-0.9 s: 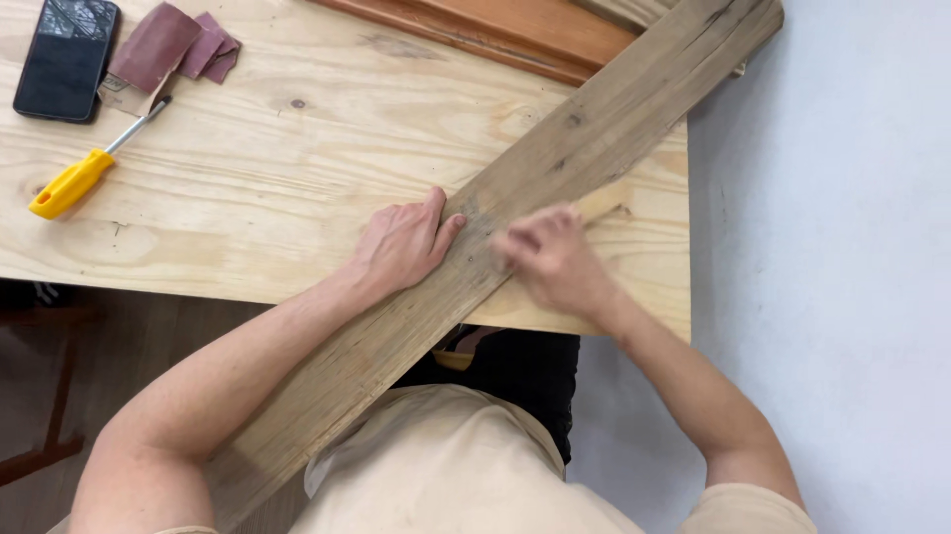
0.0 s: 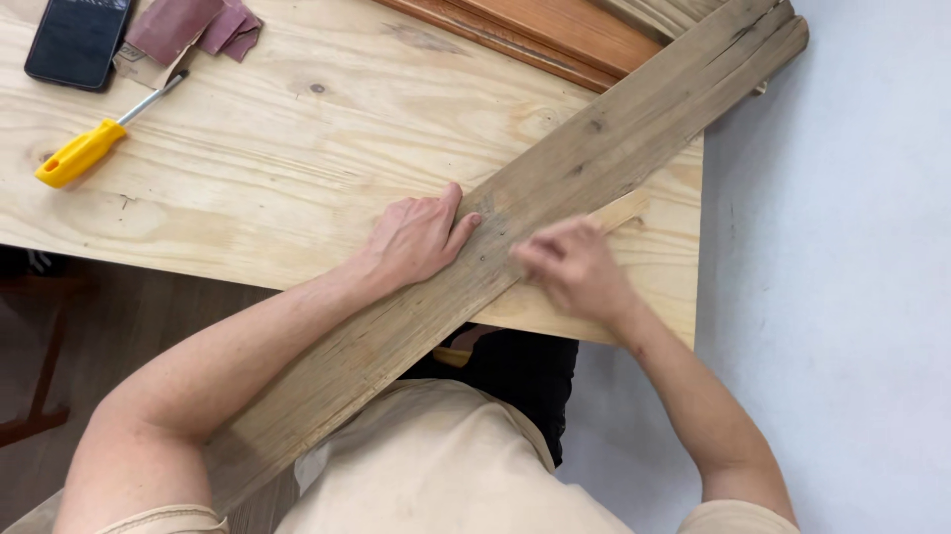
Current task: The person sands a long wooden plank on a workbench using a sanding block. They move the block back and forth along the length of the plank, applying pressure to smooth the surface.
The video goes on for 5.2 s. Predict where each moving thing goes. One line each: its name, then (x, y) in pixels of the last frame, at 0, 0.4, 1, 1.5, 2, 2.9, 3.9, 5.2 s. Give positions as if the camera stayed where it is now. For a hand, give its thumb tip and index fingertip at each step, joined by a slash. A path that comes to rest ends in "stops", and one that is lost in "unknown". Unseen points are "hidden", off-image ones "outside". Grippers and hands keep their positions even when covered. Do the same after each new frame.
wooden sanding block with sandpaper: (588, 227) (596, 229) (569, 258) (601, 246) (573, 269) (594, 247) (553, 243) (531, 265)
right hand: (523, 271)/(518, 257) (530, 258)/(526, 238) (505, 285)/(497, 262) (537, 241)/(537, 210) (505, 275)/(500, 247) (529, 250)/(526, 220) (492, 297)/(481, 277) (464, 316)/(457, 294)

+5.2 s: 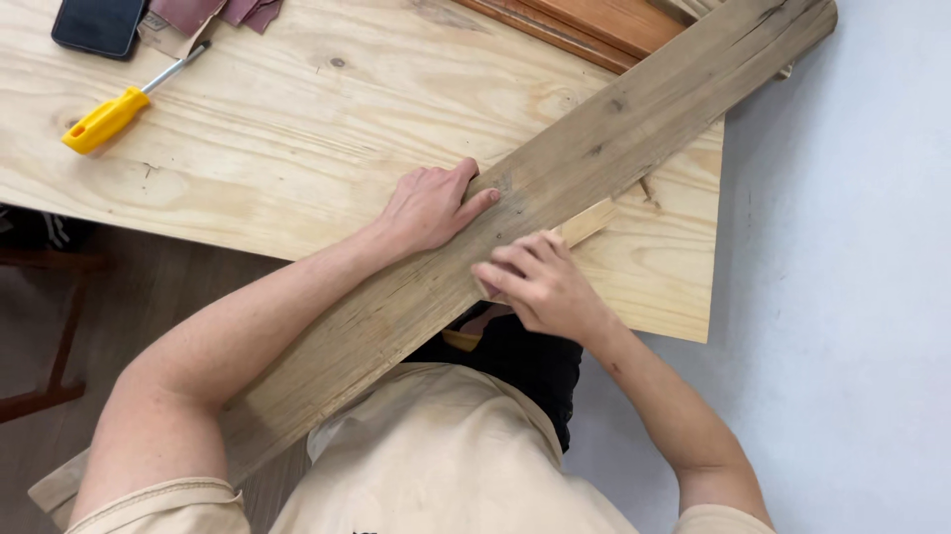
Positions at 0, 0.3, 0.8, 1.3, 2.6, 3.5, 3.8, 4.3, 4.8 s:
long weathered wooden plank: (464, 249) (465, 249) (463, 249) (465, 248) (463, 248) (487, 248) (488, 242) (500, 213) (530, 153)
wooden sanding block with sandpaper: (553, 245) (548, 250) (555, 239) (557, 239) (597, 232) (666, 283) (661, 283) stops
left hand: (497, 191)/(473, 186) (498, 193)/(474, 186) (499, 190)/(473, 184) (499, 190)/(474, 185) (497, 190)/(471, 186) (536, 194)/(548, 128) (539, 241)/(561, 160) (536, 250)/(559, 147) (581, 181)/(586, 78)
right hand: (485, 294)/(478, 272) (483, 298)/(475, 278) (483, 265)/(477, 239) (490, 281)/(482, 262) (529, 260)/(524, 237) (604, 266)/(620, 242) (592, 269)/(606, 242) (591, 266)/(599, 237) (590, 268)/(598, 236)

